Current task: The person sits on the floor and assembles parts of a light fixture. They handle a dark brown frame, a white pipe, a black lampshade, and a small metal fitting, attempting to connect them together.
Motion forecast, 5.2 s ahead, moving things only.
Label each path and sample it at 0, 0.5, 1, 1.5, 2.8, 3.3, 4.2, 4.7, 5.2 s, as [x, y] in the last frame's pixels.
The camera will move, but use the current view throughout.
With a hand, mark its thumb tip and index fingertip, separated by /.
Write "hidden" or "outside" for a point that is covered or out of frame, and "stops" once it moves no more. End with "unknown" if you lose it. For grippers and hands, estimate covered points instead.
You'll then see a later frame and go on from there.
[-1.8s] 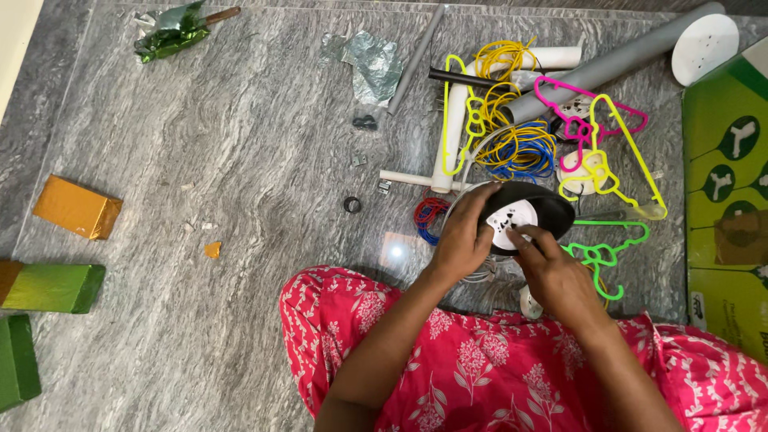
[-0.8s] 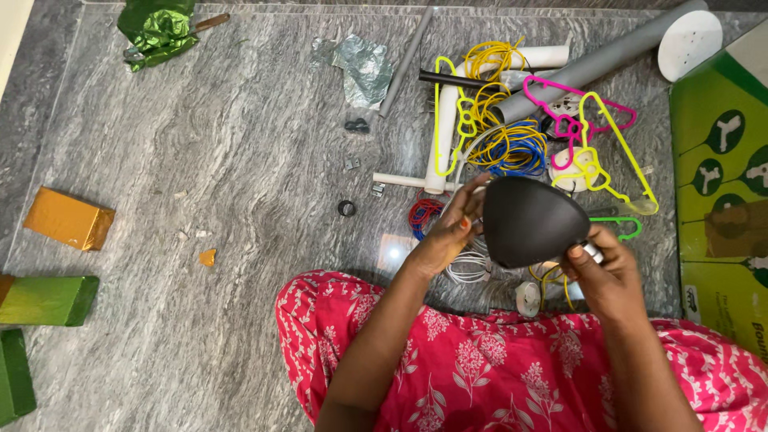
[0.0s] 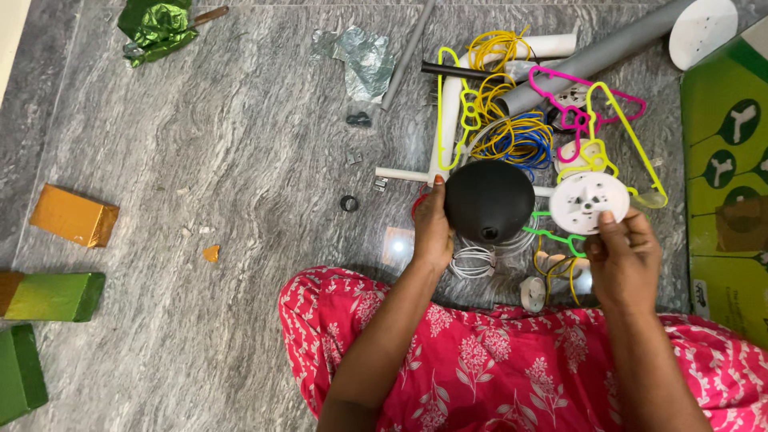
black cone lampshade: [488, 202] [481, 205] [482, 202] [494, 206] [496, 211] [499, 214] [504, 210] [508, 208] [492, 215]
white perforated round plate: [589, 203] [573, 207] [598, 206] hidden hidden hidden hidden hidden hidden
small silver metal fitting: hidden hidden hidden hidden [555, 215] [549, 218] [546, 232] [540, 244] [546, 229]
left hand: [437, 180]/[455, 183] [438, 184]/[456, 188] [438, 181]/[454, 183] [450, 181]/[465, 184] [477, 194]/[487, 192] [478, 198]/[489, 200] [520, 239]/[513, 233] [514, 247]/[511, 234] [459, 189]/[469, 185]
right hand: [606, 215]/[606, 211] [590, 220]/[592, 218] [625, 227]/[620, 224] [722, 215]/[702, 215] [550, 230]/[565, 204] [545, 228]/[553, 197] [536, 243]/[550, 222] [540, 243]/[530, 253] [563, 217]/[542, 223]

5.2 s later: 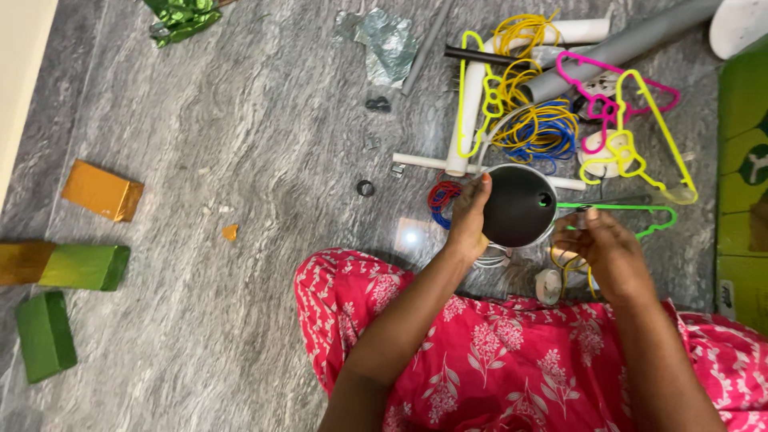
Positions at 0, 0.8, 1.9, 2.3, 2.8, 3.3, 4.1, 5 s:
black cone lampshade: [517, 206] [573, 228] [644, 221] stops
small silver metal fitting: [574, 223] [639, 211] [569, 217] [536, 216] [545, 220] [540, 219] [526, 219] [537, 217]
black plastic socket ring: [365, 188] hidden [510, 202] [507, 198] [532, 211] [530, 212] [525, 215] [522, 206]
left hand: [484, 179]/[494, 175] [399, 176]/[364, 160] [489, 199]/[506, 191] [497, 205]/[503, 206] [527, 232]/[530, 199] [520, 224]/[522, 203] [503, 217]/[519, 214] [510, 215]/[517, 197]
right hand: [594, 211]/[570, 217] [664, 203]/[632, 209] [562, 223]/[579, 207] [539, 231]/[546, 207] [543, 236]/[549, 209] [543, 238]/[549, 222] [524, 245]/[551, 202] [538, 231]/[555, 203]

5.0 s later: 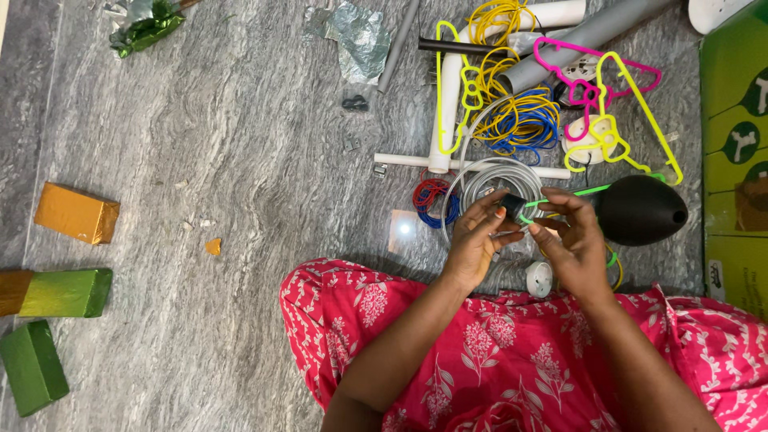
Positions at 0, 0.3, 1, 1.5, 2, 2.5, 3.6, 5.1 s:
small silver metal fitting: [528, 215] [535, 216] [538, 237] [539, 234] [533, 232] [520, 220] [529, 224] [534, 227]
black plastic socket ring: [511, 208] [527, 216] [537, 235] [538, 231] [529, 223] [511, 217] [517, 214] [524, 218]
left hand: [501, 214]/[506, 193] [525, 233]/[520, 201] [539, 252]/[538, 221] [537, 249]/[536, 218] [526, 240]/[524, 206] [510, 229]/[496, 193] [509, 223]/[505, 198] [518, 225]/[523, 205]
right hand: [531, 229]/[546, 199] [533, 237]/[530, 211] [557, 216]/[533, 215] [562, 216]/[532, 215] [550, 220]/[529, 219] [522, 241]/[529, 210] [529, 240]/[538, 217] [523, 240]/[530, 218]

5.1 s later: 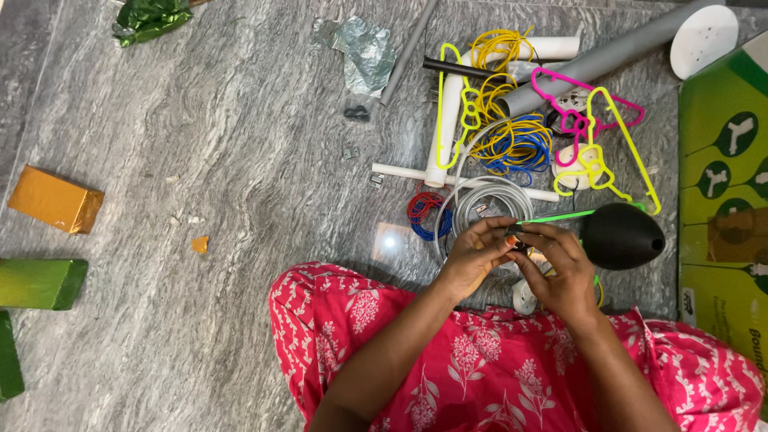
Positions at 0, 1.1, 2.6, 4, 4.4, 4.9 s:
black plastic socket ring: [515, 235] [518, 235] [518, 239] [460, 207] [482, 216] [496, 224]
left hand: [508, 242]/[513, 223] [510, 245]/[512, 223] [511, 243]/[513, 219] [446, 201]/[456, 200] [483, 217]/[485, 210] [493, 225]/[495, 216]
right hand: [514, 255]/[522, 235] [527, 254]/[541, 236] [514, 263]/[521, 224] [605, 223]/[690, 203] [579, 232]/[652, 200] [557, 237]/[591, 203]

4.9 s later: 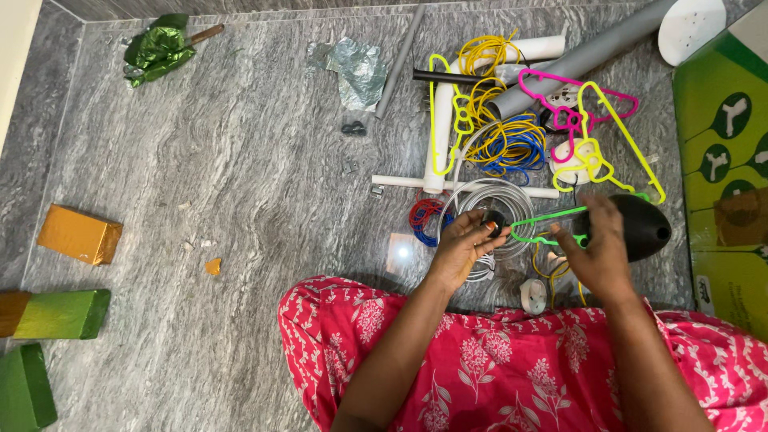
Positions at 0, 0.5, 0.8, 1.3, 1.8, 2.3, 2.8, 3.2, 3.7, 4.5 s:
small silver metal fitting: hidden [516, 235] [509, 231] [530, 224] [534, 223] hidden hidden hidden hidden hidden
black plastic socket ring: [493, 223] [503, 233] [492, 233] [484, 232] [482, 232] [449, 206] [431, 197] [444, 209] [437, 199] [436, 200]
left hand: [490, 224]/[491, 216] [492, 229]/[508, 228] [495, 233]/[499, 222] [486, 240]/[496, 217] [488, 238]/[484, 214] [456, 207]/[455, 191] [440, 203]/[443, 194] [453, 208]/[459, 200] stops
right hand: [553, 231]/[584, 195] [515, 251]/[517, 223] [515, 249]/[514, 220] [546, 226]/[530, 212] [553, 222]/[531, 213] [512, 240]/[513, 240] [480, 268]/[475, 241] [497, 235]/[499, 223] [486, 224]/[492, 214] [483, 217]/[492, 206]

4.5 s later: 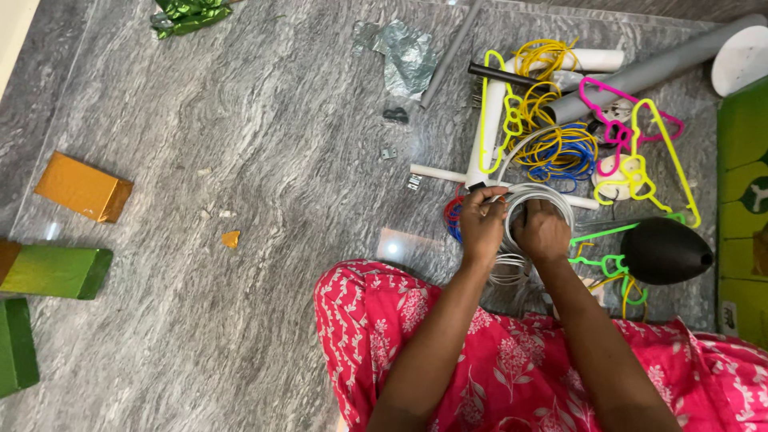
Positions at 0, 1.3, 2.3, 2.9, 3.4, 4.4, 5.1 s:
small silver metal fitting: hidden hidden hidden [553, 237] [578, 221] [560, 219] [549, 226]
black plastic socket ring: [480, 191] [506, 214] [502, 203] [534, 214] [548, 219] [540, 227] [547, 227]
left hand: [502, 201]/[503, 190] [518, 214]/[521, 204] [519, 210]/[511, 191] [531, 213]/[530, 202] [532, 215]/[539, 209] [526, 221]/[535, 220] [526, 220]/[541, 220]
right hand: [520, 214]/[530, 205] [567, 238]/[571, 234] [539, 239]/[538, 233] [552, 241]/[549, 227] [573, 231]/[577, 209] [554, 235]/[574, 206] [551, 245]/[573, 206]

